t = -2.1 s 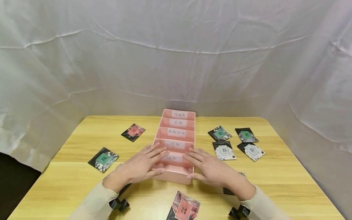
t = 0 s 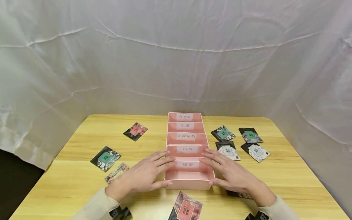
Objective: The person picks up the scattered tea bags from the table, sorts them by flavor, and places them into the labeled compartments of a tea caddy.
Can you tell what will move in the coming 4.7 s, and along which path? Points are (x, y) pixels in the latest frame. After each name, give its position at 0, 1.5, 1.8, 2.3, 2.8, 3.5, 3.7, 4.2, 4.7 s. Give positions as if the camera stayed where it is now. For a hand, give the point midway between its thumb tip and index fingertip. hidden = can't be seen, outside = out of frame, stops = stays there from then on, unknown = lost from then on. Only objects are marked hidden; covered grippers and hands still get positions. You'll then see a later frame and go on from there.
red and black tea bag: (186, 210) (186, 210) (188, 211) (187, 211) (187, 211) (186, 197) (184, 193) (179, 181) (175, 168)
left hand: (175, 172) (192, 213) (191, 212) (190, 211) (190, 211) (189, 196) (187, 190) (180, 173) (175, 159)

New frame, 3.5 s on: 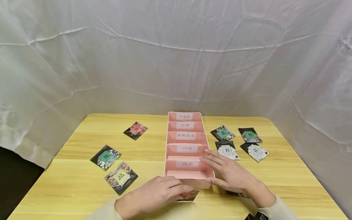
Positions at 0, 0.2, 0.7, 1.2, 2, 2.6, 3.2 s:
red and black tea bag: (186, 196) (184, 191) (179, 179) (176, 167) (173, 135) (176, 124) (178, 117)
left hand: (189, 195) (187, 189) (180, 172) (175, 158) (172, 126) (176, 116) (180, 109)

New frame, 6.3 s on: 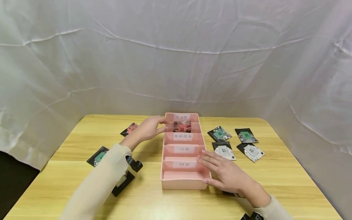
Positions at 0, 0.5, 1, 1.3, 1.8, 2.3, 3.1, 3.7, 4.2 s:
yellow and black tea bag: (123, 182) (123, 182) (123, 182) (123, 182) (123, 182) (123, 182) (120, 178) (120, 177) (121, 174)
left hand: (169, 126) (162, 132) (154, 140) (148, 144) (141, 153) (136, 164) (128, 171) stops

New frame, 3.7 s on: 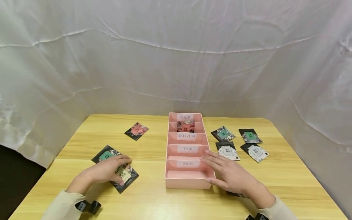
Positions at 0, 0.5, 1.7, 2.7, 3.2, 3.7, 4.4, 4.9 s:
yellow and black tea bag: (125, 175) (125, 173) (127, 161) (127, 153) (130, 148) (136, 143) (145, 134) (151, 126)
left hand: (130, 171) (130, 170) (129, 153) (124, 145) (127, 140) (133, 135) (141, 129) (146, 123)

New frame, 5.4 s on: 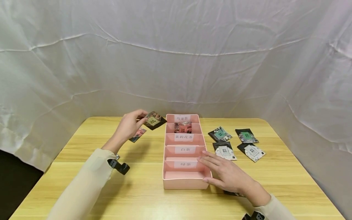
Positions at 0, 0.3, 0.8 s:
yellow and black tea bag: (153, 120) (158, 118) (162, 112)
left hand: (150, 117) (154, 114) (159, 109)

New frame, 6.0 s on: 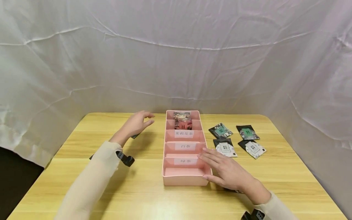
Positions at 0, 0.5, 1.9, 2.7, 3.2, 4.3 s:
left hand: (156, 119) (142, 125) (119, 142) (118, 145) (116, 147) (117, 149)

